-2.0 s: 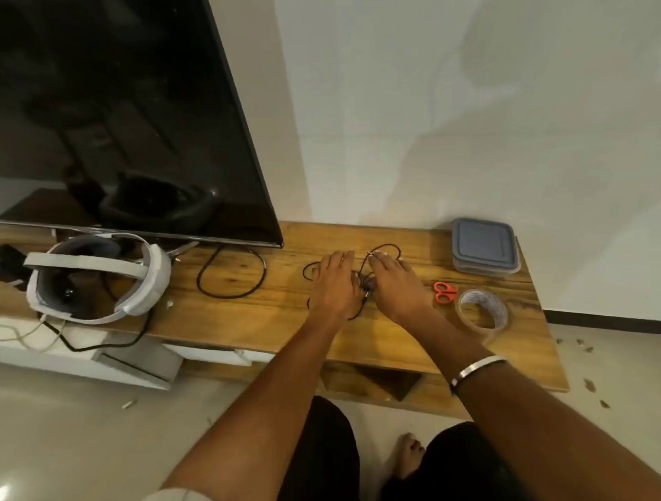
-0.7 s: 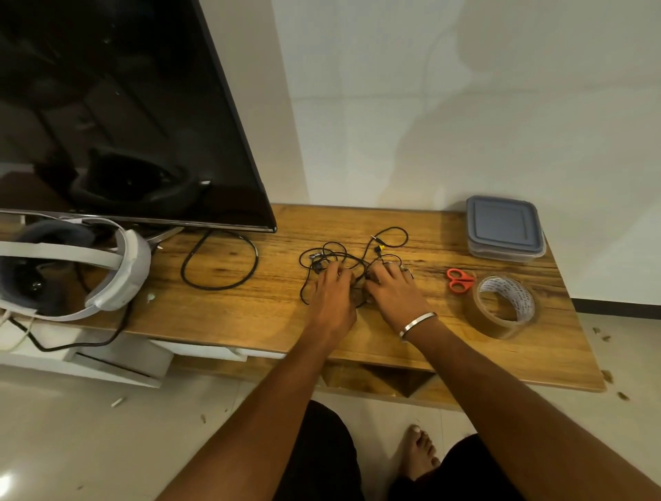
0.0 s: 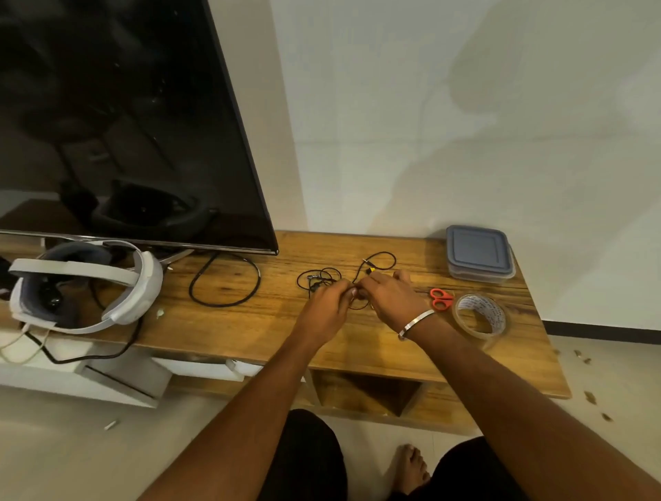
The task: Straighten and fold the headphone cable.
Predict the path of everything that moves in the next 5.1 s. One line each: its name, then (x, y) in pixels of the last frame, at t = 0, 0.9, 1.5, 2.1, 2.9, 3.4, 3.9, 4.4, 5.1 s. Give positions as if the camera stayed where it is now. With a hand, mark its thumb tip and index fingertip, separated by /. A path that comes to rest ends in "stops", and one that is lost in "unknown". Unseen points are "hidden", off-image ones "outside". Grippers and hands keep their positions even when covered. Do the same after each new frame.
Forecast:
black earphones with yellow earbuds: (364, 277) (357, 283) (377, 286) (371, 284) (361, 277) (372, 278) (363, 279) (370, 272) (356, 259)
black wired earphones: (322, 281) (334, 280) (360, 289) (356, 288) (355, 293) (346, 296) (340, 301) (338, 294) (332, 299)
left hand: (354, 290)/(357, 293) (353, 279)/(360, 281) (351, 277)/(351, 283) (358, 269)/(356, 276) (358, 271)/(358, 278) (346, 267)/(349, 274) (356, 266)/(355, 273) (354, 254)/(353, 260) (353, 251)/(354, 257)
right hand: (364, 290)/(359, 286) (358, 286)/(354, 277) (418, 286)/(404, 278) (379, 273)/(365, 269) (364, 283)/(358, 262) (408, 267)/(390, 255) (372, 277)/(368, 251) (399, 256)/(385, 246) (385, 264)/(398, 225)

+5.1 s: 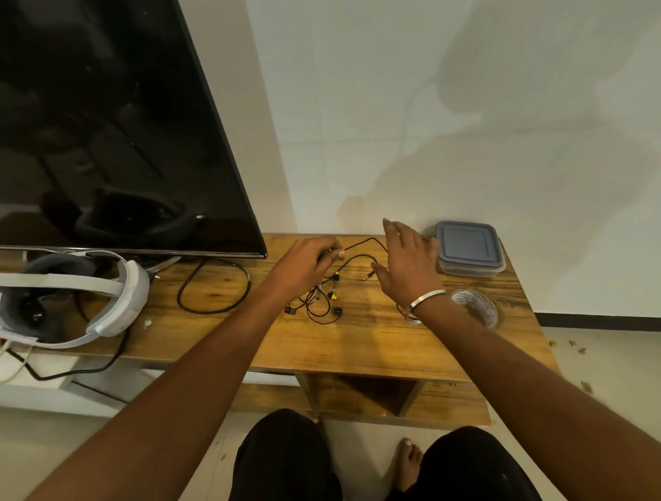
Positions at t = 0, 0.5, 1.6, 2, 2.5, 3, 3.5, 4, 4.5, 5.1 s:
black earphones with yellow earbuds: (346, 258) (363, 278) (366, 285) (368, 285) (371, 279) (368, 300) (362, 288) (366, 287) (371, 277) (370, 287)
black wired earphones: (320, 300) (319, 299) (325, 300) (324, 301) (326, 295) (330, 295) (342, 283) (343, 282) (317, 278) (323, 311)
left hand: (342, 251)/(343, 257) (347, 252)/(347, 259) (351, 259)/(351, 265) (350, 260)/(348, 266) (337, 265)/(341, 265) (342, 262)/(346, 264) (328, 269)/(335, 261) (332, 265)/(336, 273) (286, 287)/(284, 293) (356, 263)/(362, 255)
right hand: (375, 262)/(387, 222) (369, 249)/(360, 248) (360, 259)/(353, 256) (374, 258)/(360, 254) (392, 241)/(383, 237) (360, 270)/(358, 232) (361, 254)/(355, 256) (368, 254)/(363, 255) (396, 242)/(391, 246) (370, 250)/(363, 251)

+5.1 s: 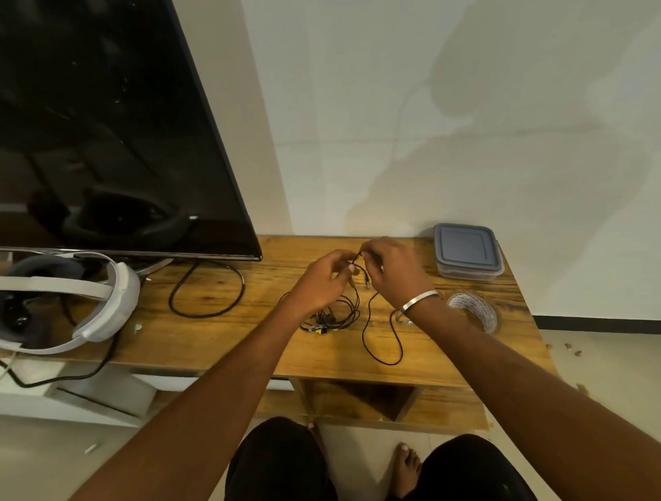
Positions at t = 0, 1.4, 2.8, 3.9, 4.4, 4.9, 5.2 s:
black earphones with yellow earbuds: (368, 291) (373, 291) (370, 298) (358, 320) (367, 314) (361, 306) (353, 300)
left hand: (353, 267)/(359, 259) (344, 259)/(344, 267) (339, 271)/(343, 282) (342, 250)/(360, 254) (338, 271)/(350, 276) (347, 278)/(360, 295) (350, 270)/(366, 282)
right hand: (367, 254)/(360, 254) (382, 242)/(380, 245) (381, 243)/(375, 244) (341, 297)/(340, 305) (345, 293)/(345, 300) (355, 271)/(349, 269) (356, 283)/(339, 266)

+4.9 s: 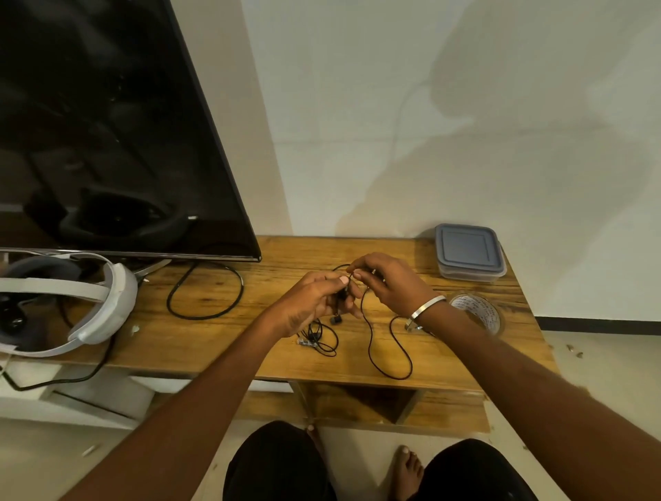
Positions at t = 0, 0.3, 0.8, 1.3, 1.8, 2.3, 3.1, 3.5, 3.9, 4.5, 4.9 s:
black earphones with yellow earbuds: (362, 308) (354, 302) (353, 302) (355, 310) (343, 300) (337, 289) (352, 304) (354, 302) (350, 278) (344, 283) (346, 299)
left hand: (348, 280)/(361, 297) (351, 272)/(367, 284) (349, 271)/(368, 278) (356, 278)/(368, 296) (335, 253)/(356, 260) (339, 249)/(356, 253) (349, 286)/(359, 303) (356, 284)/(370, 304) (343, 242)/(366, 252) (345, 268)/(357, 273) (344, 289)/(349, 308)
right hand: (356, 273)/(350, 270) (357, 285)/(340, 268) (366, 287)/(350, 273) (359, 279)/(340, 261) (355, 299)/(348, 295) (339, 318)/(333, 319) (353, 286)/(355, 287) (362, 274)/(353, 273) (366, 286)/(359, 299) (355, 297)/(346, 304) (358, 293)/(358, 297)

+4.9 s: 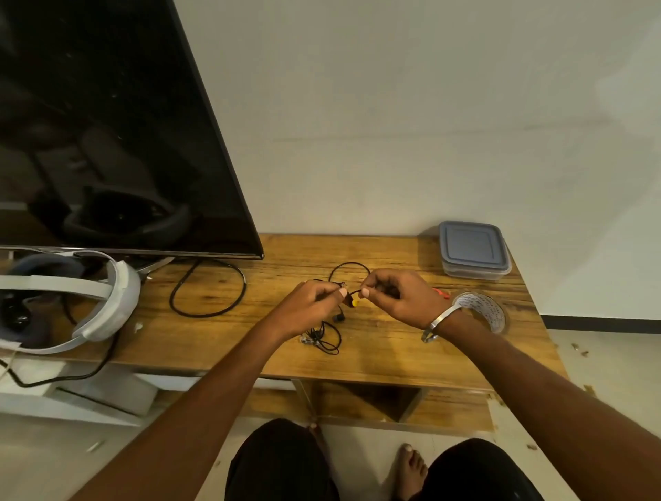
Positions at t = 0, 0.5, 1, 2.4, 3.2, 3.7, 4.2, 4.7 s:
black earphones with yellow earbuds: (349, 296) (365, 297) (351, 274) (338, 291) (351, 312) (347, 305) (336, 294) (334, 292)
left hand: (347, 287)/(352, 305) (365, 291)/(376, 305) (346, 245)/(370, 257) (350, 287)/(358, 295) (364, 305)/(353, 327) (352, 275)/(341, 303) (334, 263)/(326, 289) (330, 262)/(325, 287)
right hand: (361, 291)/(361, 295) (370, 275)/(366, 277) (369, 291)/(367, 306) (359, 303)/(354, 308) (364, 289)/(361, 294) (365, 296)/(358, 297) (355, 316)/(347, 311) (354, 302)/(348, 301)

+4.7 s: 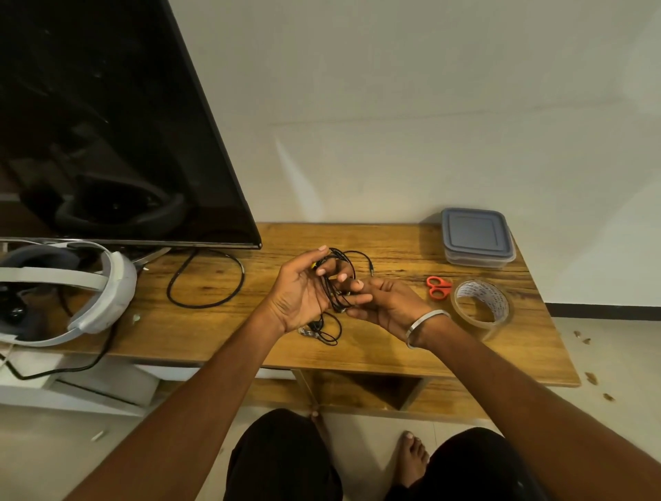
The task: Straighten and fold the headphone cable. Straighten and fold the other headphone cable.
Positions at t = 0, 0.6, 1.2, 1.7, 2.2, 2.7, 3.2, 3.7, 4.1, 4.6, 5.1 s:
black earphones with yellow earbuds: (334, 281) (344, 280) (346, 282) (348, 285) (355, 285) (366, 289) (385, 294) (396, 271) (401, 261) (397, 257) (391, 259)
left hand: (329, 250)/(325, 276) (329, 252)/(323, 273) (332, 257)/(328, 279) (331, 259)/(332, 278) (340, 263)/(349, 278) (354, 276)/(355, 279) (369, 285)/(365, 299) (383, 270)/(379, 257) (387, 262)/(385, 258) (383, 249)/(371, 251) (342, 246)/(336, 240)
right hand: (354, 291)/(348, 290) (353, 289)/(347, 277) (346, 287)/(348, 273) (359, 302)/(349, 281) (363, 292)/(356, 278) (379, 286)/(373, 280) (397, 288)/(395, 278) (413, 262)/(413, 262) (418, 256)/(419, 255) (410, 251)/(414, 248) (404, 246)/(414, 248)

